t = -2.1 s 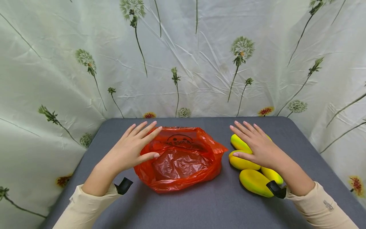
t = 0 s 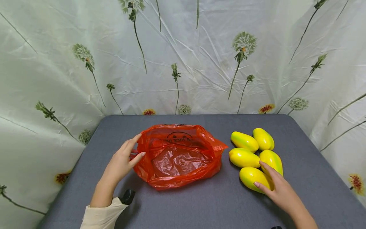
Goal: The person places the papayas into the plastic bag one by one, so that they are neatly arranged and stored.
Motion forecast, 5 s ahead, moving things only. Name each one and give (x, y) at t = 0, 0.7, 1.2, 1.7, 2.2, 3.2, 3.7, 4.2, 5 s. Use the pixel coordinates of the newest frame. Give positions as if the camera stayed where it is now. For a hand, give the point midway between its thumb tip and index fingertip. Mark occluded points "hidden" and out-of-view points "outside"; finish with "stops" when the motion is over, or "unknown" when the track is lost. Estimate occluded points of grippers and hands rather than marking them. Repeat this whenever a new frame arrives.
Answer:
yellow papaya: (257, 181) (256, 181) (256, 176) (252, 164) (243, 153) (188, 150) (173, 150) (169, 154) (168, 159)
right hand: (256, 173) (254, 180) (255, 175) (252, 165) (245, 157) (185, 153) (169, 150) (166, 152) (164, 155)

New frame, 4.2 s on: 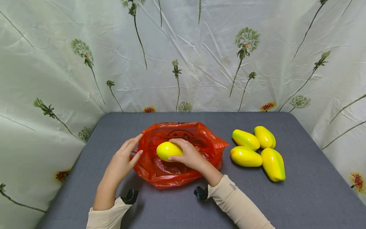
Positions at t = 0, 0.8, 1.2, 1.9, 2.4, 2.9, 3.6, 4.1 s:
right hand: (167, 150) (164, 153) (165, 152) (178, 150) (205, 146) (229, 143) (260, 139) (273, 146)

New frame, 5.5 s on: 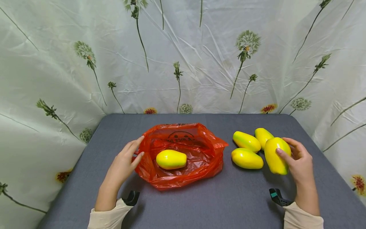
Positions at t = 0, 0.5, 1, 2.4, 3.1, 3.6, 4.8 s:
yellow papaya: (277, 156) (272, 150) (251, 147) (187, 146) (191, 152) (189, 150) (192, 148)
right hand: (281, 146) (276, 140) (254, 138) (180, 141) (182, 147) (183, 147) (201, 141)

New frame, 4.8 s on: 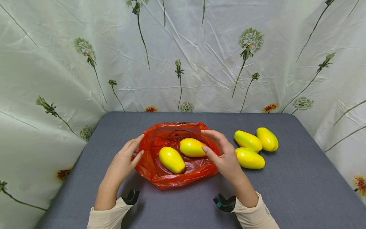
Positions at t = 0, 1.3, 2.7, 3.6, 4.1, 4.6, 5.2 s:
yellow papaya: (249, 158) (249, 158) (249, 161) (251, 150) (243, 145) (226, 137) (189, 141)
right hand: (203, 141) (251, 150) (254, 162) (258, 152) (251, 148) (234, 141) (195, 143)

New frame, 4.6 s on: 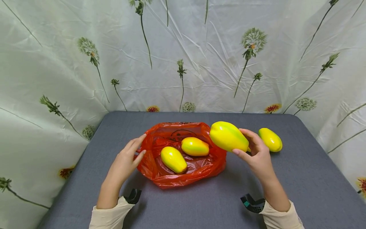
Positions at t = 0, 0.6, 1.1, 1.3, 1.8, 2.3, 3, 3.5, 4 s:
yellow papaya: (229, 137) (191, 140) (179, 141) (178, 141) (176, 141) stops
right hand: (236, 141) (197, 143) (180, 142) (179, 141) (178, 140) (180, 141) (180, 141) (187, 139) (210, 131)

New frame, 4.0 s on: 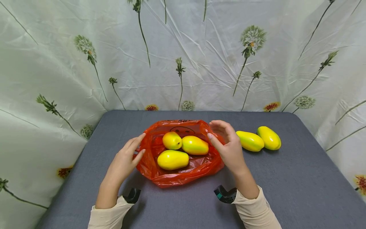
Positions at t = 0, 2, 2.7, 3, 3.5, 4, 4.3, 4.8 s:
yellow-green papaya: (250, 141) (249, 140) (251, 126) (239, 123) (202, 131) (186, 142) (190, 148) (195, 156)
right hand: (209, 130) (253, 140) (255, 129) (244, 129) (209, 137) (190, 146) (192, 149) (195, 152)

